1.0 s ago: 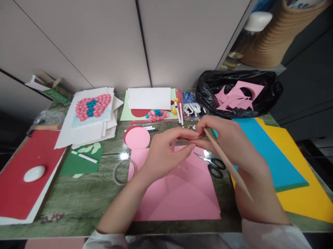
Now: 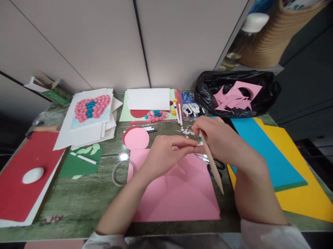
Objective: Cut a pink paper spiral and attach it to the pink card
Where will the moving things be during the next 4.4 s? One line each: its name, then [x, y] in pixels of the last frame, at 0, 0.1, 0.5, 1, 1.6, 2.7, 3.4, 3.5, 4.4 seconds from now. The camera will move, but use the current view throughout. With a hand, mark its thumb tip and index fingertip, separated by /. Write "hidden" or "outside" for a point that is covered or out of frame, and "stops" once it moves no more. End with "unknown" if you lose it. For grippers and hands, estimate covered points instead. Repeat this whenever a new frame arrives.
pointed wooden stick: [210, 159] [210, 159] [207, 156] [212, 154] [209, 151] [211, 151] [211, 152] [210, 151] [199, 147]
pink paper spiral strip: [177, 170] [177, 170] [175, 165] [175, 162] [176, 159] [179, 155] [186, 155] [187, 154] [184, 156]
left hand: [193, 148]/[200, 145] [193, 148]/[199, 145] [187, 143]/[193, 135] [186, 137]/[189, 130] [185, 137]/[189, 127] [184, 140]/[185, 119] [186, 146]/[191, 127] [186, 147]/[191, 127] [193, 142]/[189, 136]
right hand: [191, 144]/[198, 137] [190, 145]/[198, 137] [187, 141]/[196, 136] [189, 135]/[198, 135] [189, 134]/[198, 134] [190, 136]/[201, 141] [188, 139]/[203, 138] [188, 138]/[203, 138] [188, 136]/[194, 134]

